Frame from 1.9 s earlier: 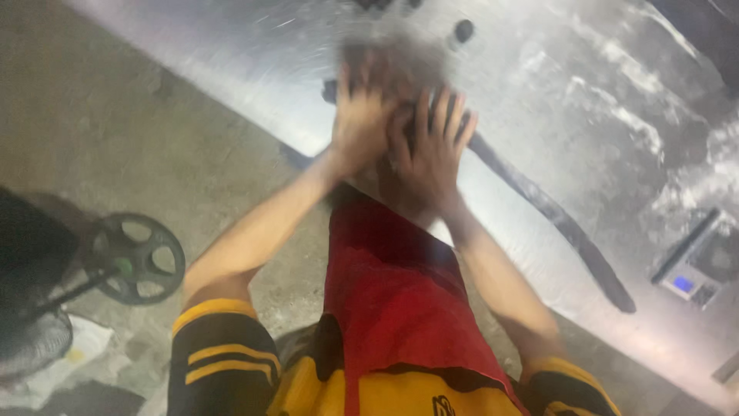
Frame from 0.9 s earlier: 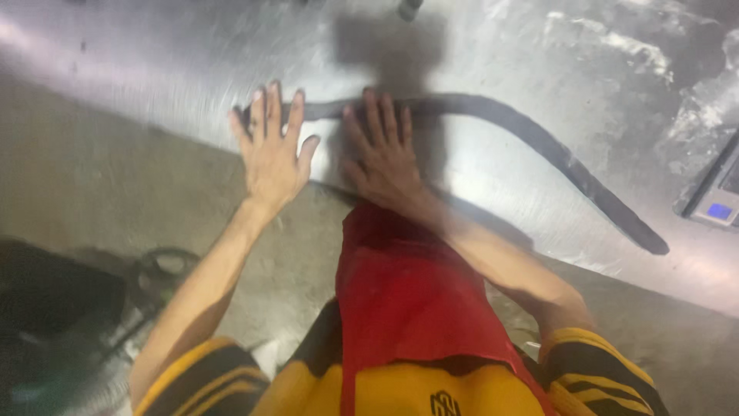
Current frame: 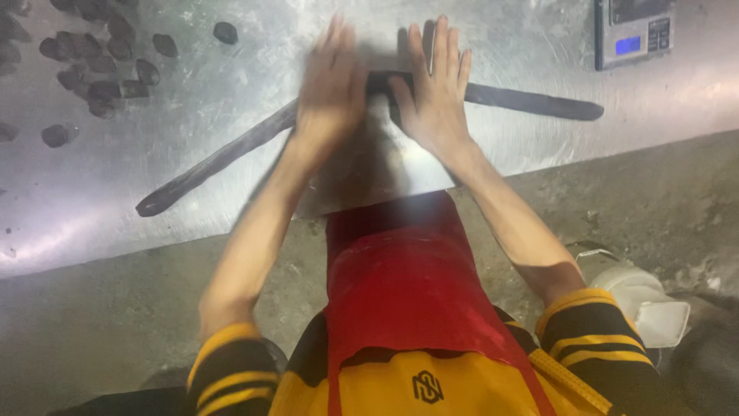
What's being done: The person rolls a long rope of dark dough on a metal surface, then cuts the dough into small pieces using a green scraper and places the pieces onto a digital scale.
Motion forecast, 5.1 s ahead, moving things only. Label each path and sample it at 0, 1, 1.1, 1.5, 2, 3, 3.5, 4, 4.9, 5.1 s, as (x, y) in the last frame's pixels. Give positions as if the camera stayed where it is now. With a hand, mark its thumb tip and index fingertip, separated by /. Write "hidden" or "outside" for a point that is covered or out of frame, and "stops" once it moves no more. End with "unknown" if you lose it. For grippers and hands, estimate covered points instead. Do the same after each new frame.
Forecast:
long dark dough rope: (375, 82) (305, 119) (294, 106) (258, 106) (243, 97) (230, 86) (235, 95) (236, 85) (252, 105) (252, 105)
small digital scale: (635, 25) (635, 25) (635, 25) (635, 25) (635, 25) (635, 25) (635, 25) (635, 25) (461, 46) (446, 39)
left hand: (356, 76)/(348, 41) (380, 157)/(372, 114) (385, 130)/(371, 83) (356, 152)/(340, 107) (379, 144)/(360, 94) (398, 141)/(391, 88) (402, 144)/(390, 94) (432, 147)/(427, 95) (403, 24)/outside outside
right hand: (394, 91)/(415, 34) (403, 164)/(413, 114) (403, 136)/(413, 87) (402, 164)/(414, 119) (413, 152)/(431, 111) (417, 146)/(438, 102) (417, 150)/(439, 105) (434, 139)/(460, 95) (503, 81)/(532, 52) (530, 132)/(566, 109)

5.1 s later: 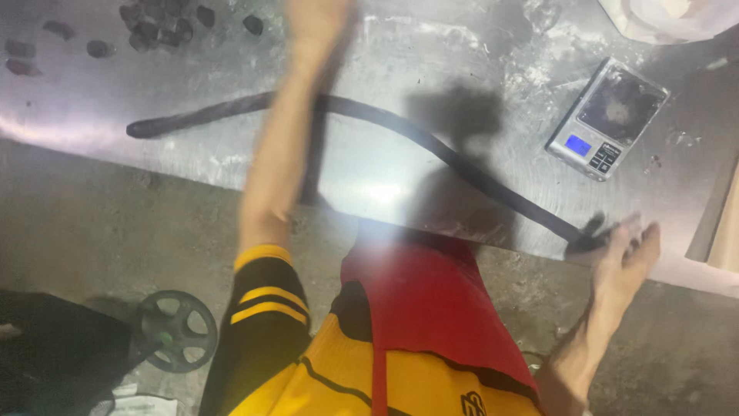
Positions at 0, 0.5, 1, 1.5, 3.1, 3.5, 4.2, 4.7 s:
long dark dough rope: (369, 113) (351, 143) (393, 130) (385, 110) (467, 120) (467, 120) (467, 120) (459, 123)
green plastic scraper: hidden hidden hidden (604, 190) (545, 169) (541, 172) (556, 181) (609, 188)
small dark dough piece: hidden hidden hidden (560, 198) hidden hidden (623, 146) hidden
left hand: (415, 22)/outside (257, 6)/outside unknown
right hand: (619, 229)/(652, 224) (577, 248)/(616, 232) (565, 237)/(588, 215) (549, 212)/(572, 186) unknown

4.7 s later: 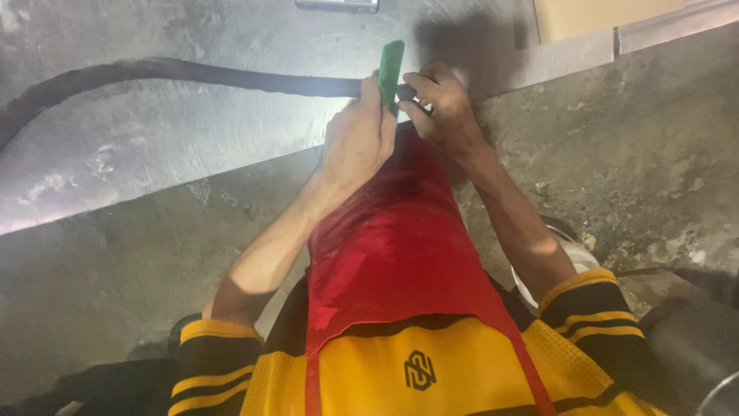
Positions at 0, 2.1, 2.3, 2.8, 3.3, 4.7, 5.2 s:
green plastic scraper: (390, 74) (281, 95) (284, 92) (370, 103) (417, 76) (286, 93) (287, 100)
small dark dough piece: (406, 92) hidden hidden (443, 85) (433, 91) hidden hidden
left hand: (388, 108)/(380, 86) (279, 114)/(276, 98) (283, 113)/(280, 98) (363, 126)/(357, 108) (414, 111)/(406, 81) (283, 113)/(284, 104) (285, 118)/(287, 109)

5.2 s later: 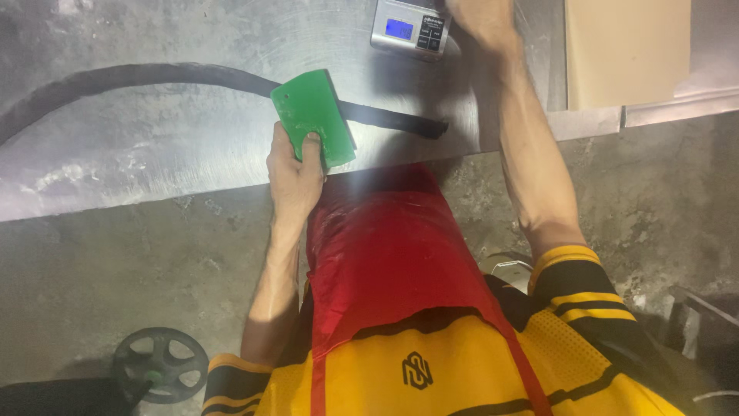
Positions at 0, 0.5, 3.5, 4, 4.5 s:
long dark dough rope: (194, 73) (194, 73) (194, 73) (200, 75) (196, 57)
green plastic scraper: (314, 117) (331, 116) (337, 111) (368, 118) (387, 94)
left hand: (310, 133)/(312, 125) (329, 136)/(327, 125) (331, 127)/(330, 118) (367, 137)/(360, 127) (387, 126)/(377, 117)

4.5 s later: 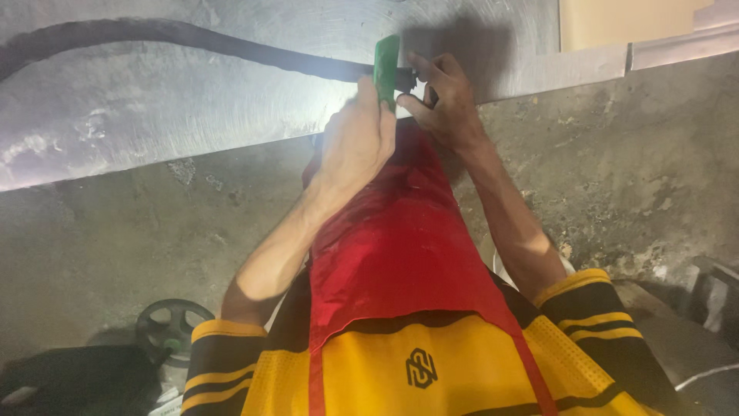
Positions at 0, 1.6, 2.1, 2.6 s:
long dark dough rope: (179, 32) (190, 45) stops
green plastic scraper: (386, 69) (296, 82) (291, 88) (323, 91)
left hand: (385, 106)/(375, 96) (293, 103)/(294, 88) (288, 108)/(288, 92) (322, 114)/(321, 102)

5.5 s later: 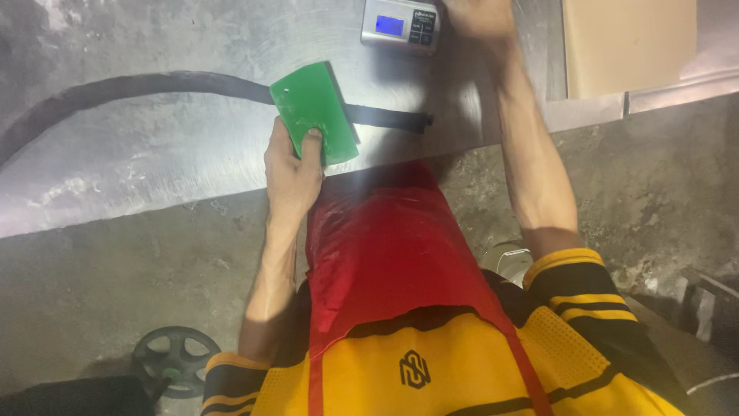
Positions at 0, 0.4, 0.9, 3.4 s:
green plastic scraper: (315, 111) (398, 122) (433, 95) (336, 119)
small dark dough piece: hidden (449, 119) (448, 118) (465, 14)
left hand: (311, 130)/(314, 114) (393, 140)/(386, 126) (427, 125)/(421, 103) (332, 135)/(332, 123)

